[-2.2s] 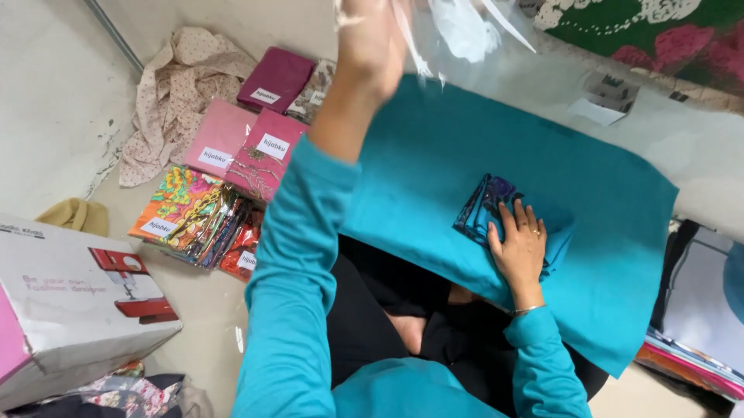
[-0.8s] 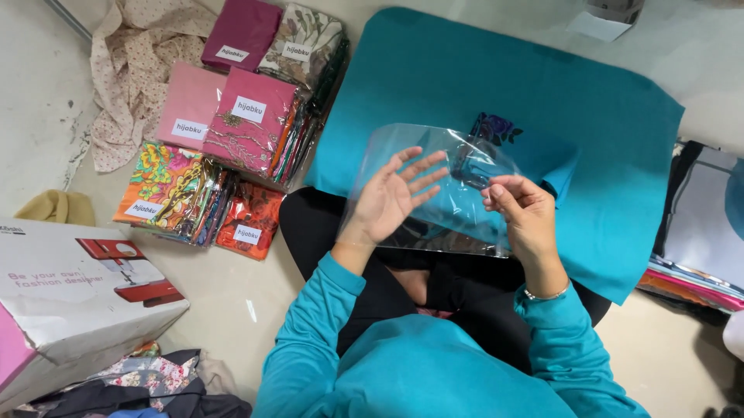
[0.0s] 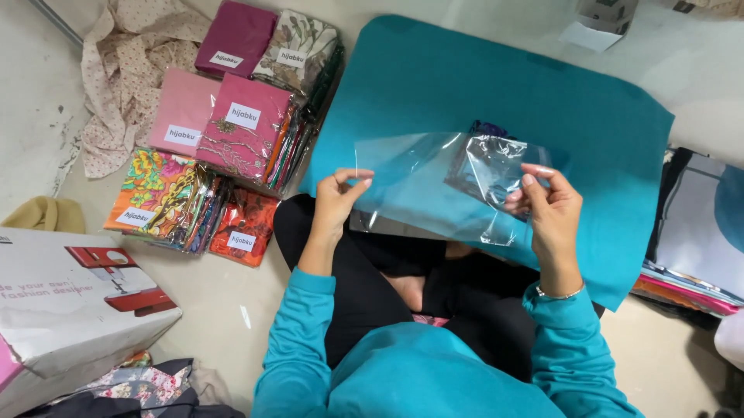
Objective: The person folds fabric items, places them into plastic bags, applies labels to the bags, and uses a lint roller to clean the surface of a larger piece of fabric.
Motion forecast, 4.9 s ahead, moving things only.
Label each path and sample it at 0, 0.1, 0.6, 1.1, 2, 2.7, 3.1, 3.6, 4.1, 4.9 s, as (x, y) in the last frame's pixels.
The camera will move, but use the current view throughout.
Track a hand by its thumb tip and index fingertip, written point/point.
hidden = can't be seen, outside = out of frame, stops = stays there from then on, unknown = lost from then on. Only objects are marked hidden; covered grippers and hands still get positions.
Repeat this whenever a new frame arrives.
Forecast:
clear plastic bag: (448, 186) (459, 162) (376, 172) (394, 134) (388, 145) (383, 137) (383, 136) (388, 141) (406, 137) (411, 118)
folded teal scarf with purple flowers: (509, 172) (509, 172) (509, 172) (509, 172) (509, 172) (500, 165) (502, 160) (528, 169) (488, 204) (497, 190)
left hand: (373, 179)/(368, 167) (372, 154)/(368, 144) (291, 140)/(330, 132) (346, 103)/(361, 80) (408, 178)/(412, 148) (414, 200)/(413, 181) (397, 189)/(407, 185) (414, 188)/(420, 171) (429, 200)/(447, 175) (440, 181)/(457, 153)
right hand: (528, 175)/(527, 166) (539, 162)/(540, 151) (414, 240)/(410, 237) (429, 218)/(422, 205) (503, 194)/(510, 180) (511, 205)/(520, 183) (506, 186)/(520, 171) (553, 201)/(559, 177) (506, 225)/(504, 211) (460, 201)/(463, 178)

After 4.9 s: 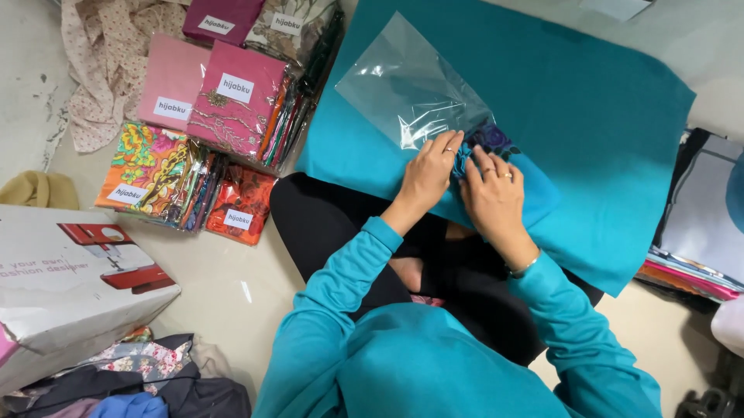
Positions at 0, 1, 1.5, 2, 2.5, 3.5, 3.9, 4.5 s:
clear plastic bag: (413, 91) (410, 98) (410, 84) (418, 88) (446, 94) (416, 102) (415, 106) (426, 108)
folded teal scarf with purple flowers: (502, 174) (492, 176) (480, 172) (480, 169) (480, 146) (463, 148) (462, 149) (470, 161)
left hand: (442, 160)/(461, 130) (445, 161)/(464, 128) (450, 161)/(480, 138) (452, 166)/(492, 141) (490, 187)/(536, 177) (446, 180)/(476, 157) (444, 182)/(473, 157) (450, 190)/(476, 164)
right hand: (462, 182)/(467, 158) (464, 171)/(462, 168) (469, 169)/(470, 156) (491, 191)/(493, 178) (499, 181)/(502, 172) (453, 196)/(448, 165) (470, 193)/(473, 180) (495, 190)/(508, 179)

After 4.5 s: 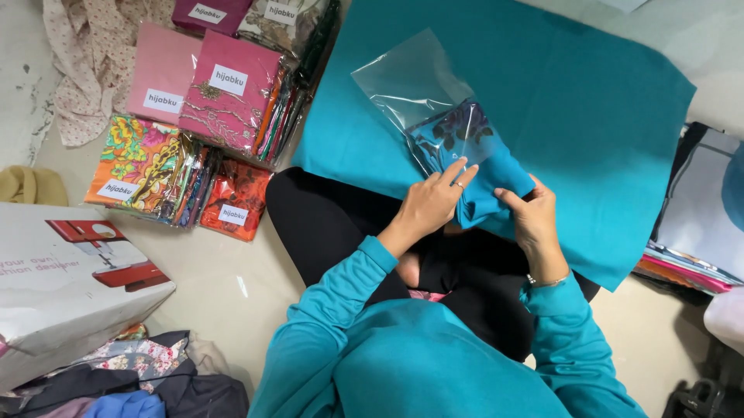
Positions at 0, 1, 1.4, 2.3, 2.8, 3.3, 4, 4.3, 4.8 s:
clear plastic bag: (427, 104) (435, 119) (429, 122) (436, 137) (431, 137) (434, 132) stops
folded teal scarf with purple flowers: (471, 160) (475, 174) (472, 166) (450, 145) (440, 150) (439, 146) stops
left hand: (450, 188)/(477, 163) (469, 166)/(436, 141) (462, 156)/(451, 157) (480, 193)/(450, 165) (434, 213)/(411, 166) (424, 208)/(425, 170) stops
right hand: (495, 190)/(509, 178) (498, 200)/(489, 194) (501, 200)/(494, 188) (482, 176)/(490, 161) (463, 208)/(461, 188) (447, 200)/(450, 185) (448, 195)/(436, 173) (435, 186)/(427, 153) (410, 161)/(419, 122)

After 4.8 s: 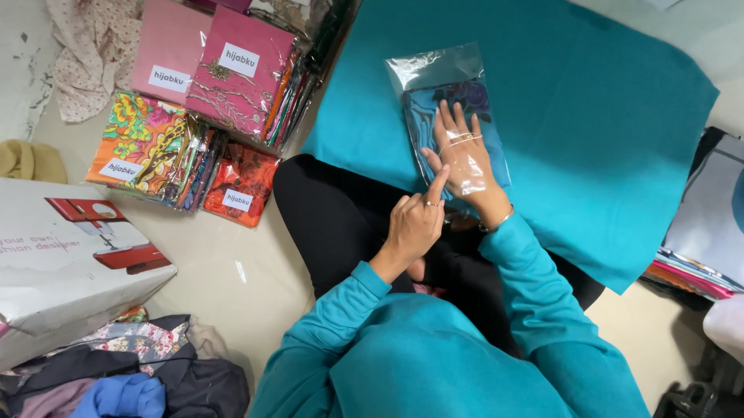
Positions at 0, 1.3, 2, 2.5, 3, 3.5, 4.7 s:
clear plastic bag: (450, 122) (449, 123) (457, 126) (458, 133) (464, 135) (463, 133) (456, 135)
folded teal scarf with purple flowers: (453, 135) (452, 137) (458, 138) (461, 147) (467, 150) (464, 147) (455, 121)
left hand: (441, 199)/(446, 163) (441, 196)/(450, 165) (441, 197)/(452, 173) (436, 202)/(449, 179) (434, 211)/(431, 173) (433, 218)/(414, 175) (433, 215)/(427, 214)
right hand: (424, 152)/(436, 111) (427, 149)/(429, 118) (436, 158)/(444, 139) (447, 182)/(450, 152) (457, 205)/(454, 170) (449, 212)/(446, 161) (442, 179)/(436, 135)

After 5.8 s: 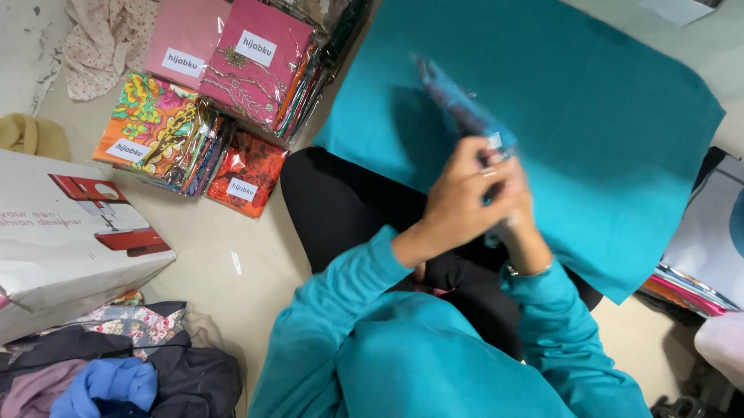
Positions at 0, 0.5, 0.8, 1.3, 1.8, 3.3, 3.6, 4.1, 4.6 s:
clear plastic bag: (467, 122) (495, 143) (494, 148) (491, 149) (496, 152) (493, 160) (516, 160) (527, 163) (530, 166)
folded teal scarf with purple flowers: (465, 116) (480, 136) (479, 140) (480, 140) (482, 142) (486, 153) (506, 158) (520, 158) (516, 161)
left hand: (517, 190)/(511, 180) (511, 164)/(512, 143) (496, 174)/(496, 125) (506, 191)/(525, 156) (514, 178)/(537, 155) (539, 154)/(536, 149) (554, 160)/(553, 150) (568, 178)/(571, 161) (562, 194)/(571, 158)
right hand: (477, 183)/(479, 157) (558, 151)/(539, 157) (551, 170)/(551, 166) (536, 164)/(537, 163) (613, 184)/(567, 178) (536, 183)/(546, 181) (560, 180)/(571, 181) (562, 193)/(578, 188) (561, 186)/(577, 186)

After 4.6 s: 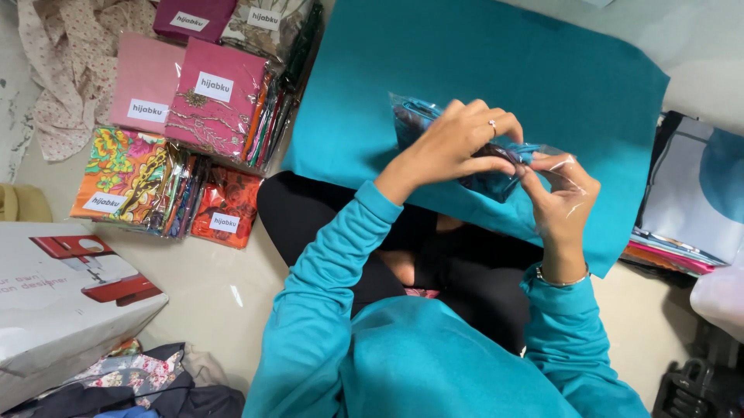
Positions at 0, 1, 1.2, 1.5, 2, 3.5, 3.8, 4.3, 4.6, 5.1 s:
clear plastic bag: (479, 151) (444, 142) (439, 136) (436, 132) (429, 129) (433, 139) (432, 138) (432, 139) stops
folded teal scarf with purple flowers: (465, 149) (435, 137) (428, 131) (427, 128) (418, 121) (419, 127) (418, 125) (419, 127) stops
left hand: (511, 173)/(512, 138) (466, 179)/(457, 115) (497, 201)/(490, 143) (512, 196)/(512, 179) (476, 150)/(473, 152) (469, 180)/(472, 120) (468, 179)/(471, 120) (469, 176)/(471, 120) (469, 174)/(470, 120) (478, 189)/(488, 128)
right hand: (513, 165)/(529, 163) (485, 164)/(492, 152) (473, 172)/(479, 156) (466, 175)/(474, 148) (454, 163)/(468, 135) outside outside outside outside (611, 24)/(620, 16)

